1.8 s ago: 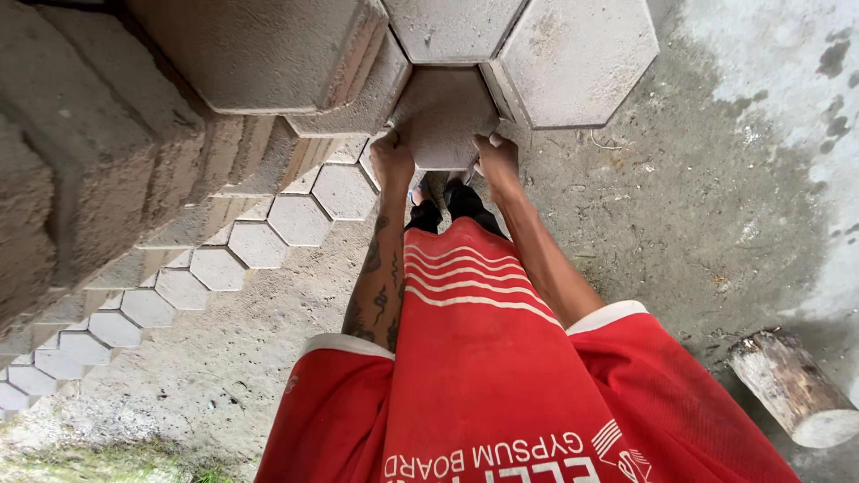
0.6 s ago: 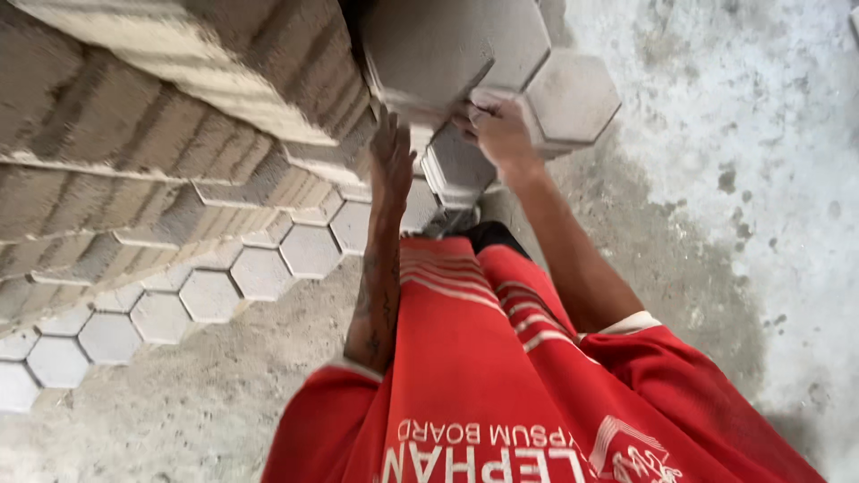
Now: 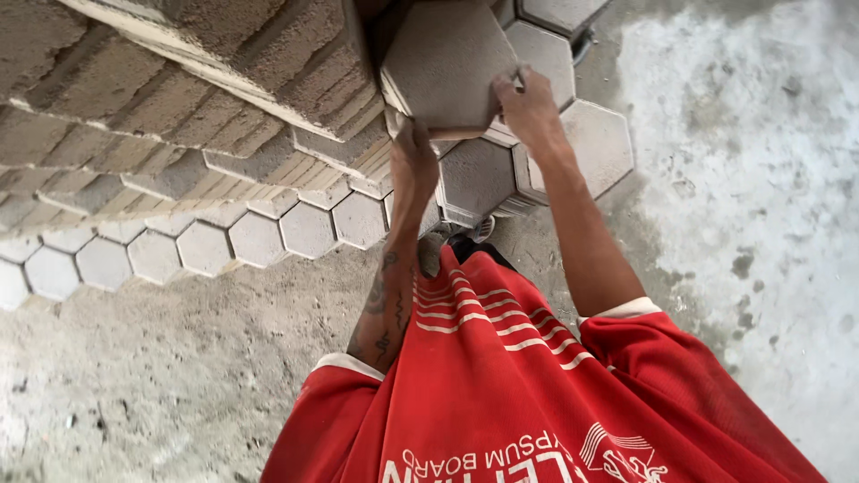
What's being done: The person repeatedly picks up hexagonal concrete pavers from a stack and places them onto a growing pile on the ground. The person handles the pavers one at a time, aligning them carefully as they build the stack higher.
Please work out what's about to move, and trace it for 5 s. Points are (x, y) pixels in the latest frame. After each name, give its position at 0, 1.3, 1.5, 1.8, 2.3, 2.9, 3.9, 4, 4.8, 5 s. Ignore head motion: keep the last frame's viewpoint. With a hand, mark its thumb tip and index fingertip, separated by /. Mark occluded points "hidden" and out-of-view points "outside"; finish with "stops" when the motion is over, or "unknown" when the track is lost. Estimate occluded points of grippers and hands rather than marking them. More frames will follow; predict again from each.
hexagonal concrete paver: (450, 64) (487, 196) (482, 220) (481, 207) (479, 195) (490, 177) (471, 190) stops
hexagonal concrete paver: hidden hidden (424, 94) (424, 94) (424, 94) (424, 94) (424, 94) (426, 98) (443, 115) (450, 120)
left hand: (413, 123)/(429, 136) (445, 206)/(430, 171) (450, 221)/(436, 197) (452, 207)/(438, 185) (446, 209)/(446, 214) (456, 185)/(449, 174) (373, 164)/(382, 151) (388, 157)/(389, 142) (399, 152)/(387, 128) (405, 144)/(390, 117)
right hand: (497, 77)/(490, 85) (517, 215)/(528, 199) (510, 229)/(524, 220) (510, 217)/(522, 213) (494, 223)/(501, 225) (505, 201)/(507, 207) (447, 83)/(480, 66) (425, 123)/(482, 113) (481, 97)/(478, 94) (487, 127)/(500, 113)

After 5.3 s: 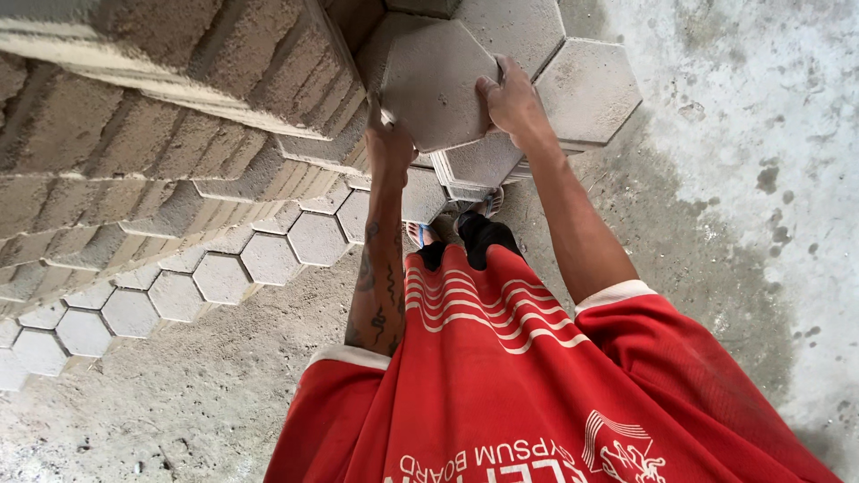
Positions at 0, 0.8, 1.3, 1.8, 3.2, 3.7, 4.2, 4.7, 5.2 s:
hexagonal concrete paver: (438, 85) (495, 160) (490, 153) (485, 135) (472, 167) stops
hexagonal concrete paver: hidden hidden hidden hidden outside outside (66, 5) (137, 49) (181, 95)
left hand: (399, 128)/(369, 89) (466, 166)/(453, 146) (465, 175)/(462, 181) (459, 160)/(449, 159) (69, 144)/outside outside outside outside (111, 195)/(52, 140)
right hand: (481, 81)/(494, 58) (532, 171)/(544, 156) (520, 185)/(515, 185) (504, 172)/(521, 162) outside (179, 126)/(203, 134) outside (230, 31)/outside (294, 127)/(293, 36)

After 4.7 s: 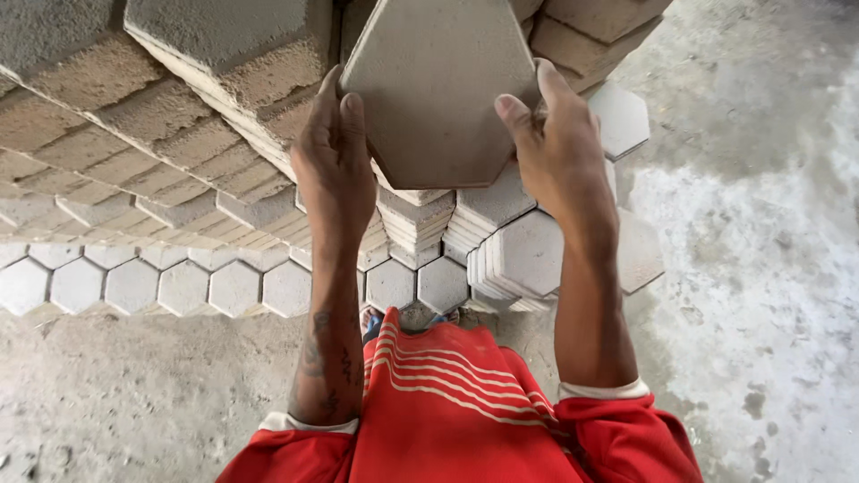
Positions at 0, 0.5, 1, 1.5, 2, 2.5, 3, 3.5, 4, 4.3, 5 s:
hexagonal concrete paver: (438, 87) (435, 126) (429, 264) (417, 320) (436, 284) (447, 273) (447, 271) stops
hexagonal concrete paver: hidden hidden hidden hidden hidden hidden hidden hidden (398, 47) (407, 90) (429, 105)
left hand: (349, 101)/(334, 71) (358, 151)/(342, 111) (365, 260)/(368, 234) (402, 300)/(402, 293) (420, 271)/(419, 257) (427, 269)/(429, 271) (434, 261)/(430, 255) (390, 266)/(395, 258) (341, 165)/(340, 124) (335, 141)/(327, 100) (378, 135)/(347, 108)
right hand: (504, 97)/(544, 59) (499, 156)/(543, 109) (465, 297)/(496, 281) (447, 315)/(453, 315) (461, 287)/(467, 281) (466, 284)/(458, 286) (459, 284)/(467, 287) (456, 270)/(448, 265) (461, 72)/(456, 96) (477, 172)/(461, 211) (476, 75)/(512, 58)

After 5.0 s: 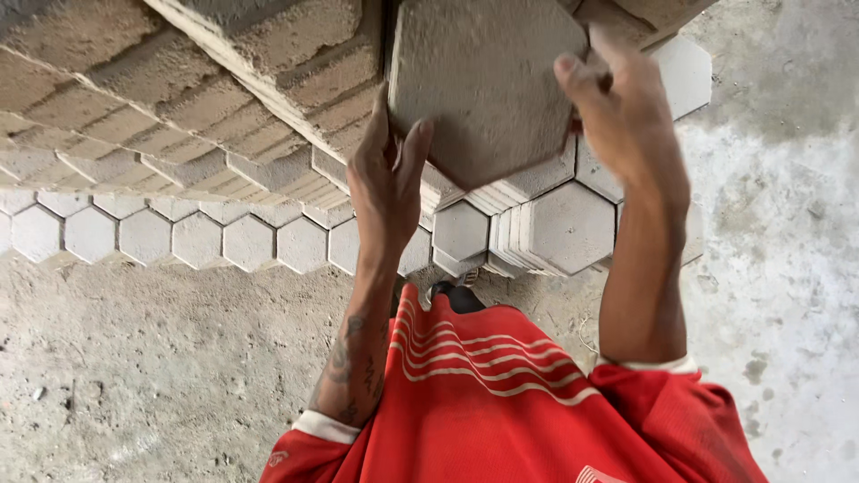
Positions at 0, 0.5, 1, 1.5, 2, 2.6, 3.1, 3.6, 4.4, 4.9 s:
hexagonal concrete paver: (483, 83) (486, 141) (475, 250) (448, 270) (465, 240) (469, 231) stops
hexagonal concrete paver: hidden hidden hidden hidden hidden hidden (446, 85) (446, 85) (468, 93) (474, 101)
left hand: (424, 128)/(383, 85) (412, 163)/(385, 112) (415, 248)/(413, 213) (429, 259)/(425, 244) (445, 231)/(444, 229) (446, 224)/(446, 220) (441, 216)/(435, 215) (392, 160)/(394, 125) (452, 172)/(412, 157) (434, 152)/(393, 119)
right hand: (556, 55)/(597, 27) (560, 170)/(583, 122) (487, 303)/(532, 293) (465, 277)/(482, 279) (479, 252)/(489, 251) (487, 249)/(486, 247) (478, 248)/(484, 245) (486, 118)/(478, 122) (521, 75)/(516, 71) (516, 98)/(535, 99)

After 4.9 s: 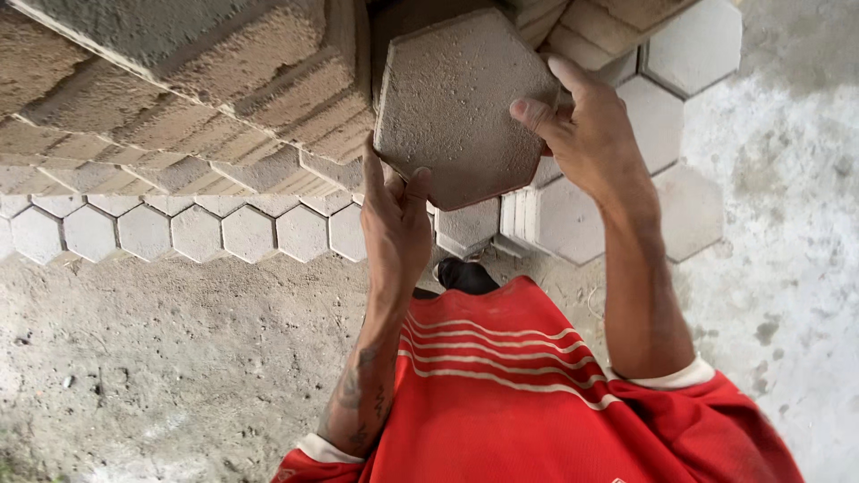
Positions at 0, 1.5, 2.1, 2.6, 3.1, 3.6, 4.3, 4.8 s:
hexagonal concrete paver: (464, 107) (471, 231) (479, 215) (478, 215) (474, 221) stops
hexagonal concrete paver: hidden hidden hidden hidden (441, 98) (441, 98) (456, 134) (465, 138)
left hand: (420, 172)/(371, 133) (443, 221)/(444, 211) (448, 213)/(452, 213) (441, 212)/(443, 209) (413, 223)/(417, 207) (369, 199)/(379, 166) (416, 189)/(370, 142) (414, 164)/(388, 134)
right hand: (512, 105)/(536, 104) (491, 243)/(505, 240) (501, 229)/(509, 226) (500, 233)/(506, 228) (504, 202)/(502, 201) (444, 163)/(509, 149) (502, 133)/(510, 142) (512, 134)/(535, 99)

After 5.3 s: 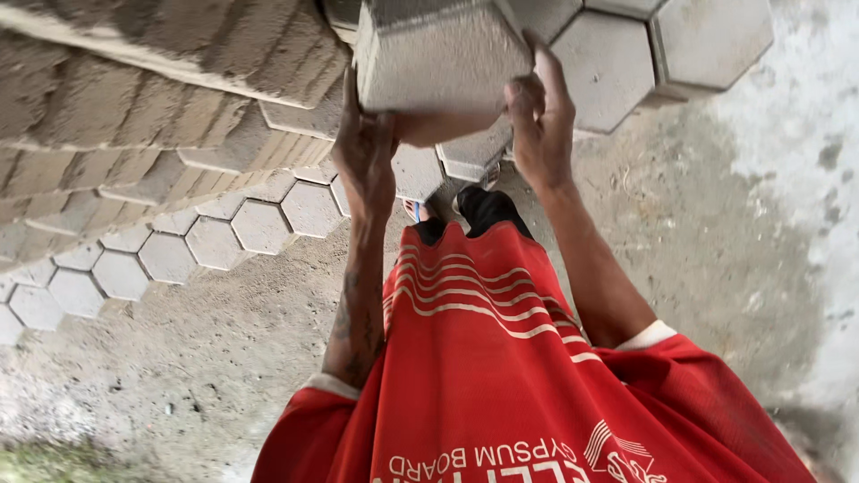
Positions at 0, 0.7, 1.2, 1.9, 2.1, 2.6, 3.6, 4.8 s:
hexagonal concrete paver: (440, 70) (476, 153) (475, 134) (474, 114) stops
hexagonal concrete paver: hidden outside outside outside outside outside (399, 13) (477, 138)
left hand: (384, 115)/(346, 77) (452, 146)/(434, 134) (439, 148)/(447, 149) (431, 137)/(428, 137) (394, 128)/(398, 118) (299, 128)/(312, 99) (367, 74)/(317, 45) (435, 151)/(434, 135)
right hand: (514, 84)/(528, 37) (503, 152)/(524, 148) (510, 146)/(500, 154) (490, 146)/(508, 137) (478, 21)/(504, 6) (325, 52)/(329, 19) (451, 5)/outside (505, 151)/(529, 146)

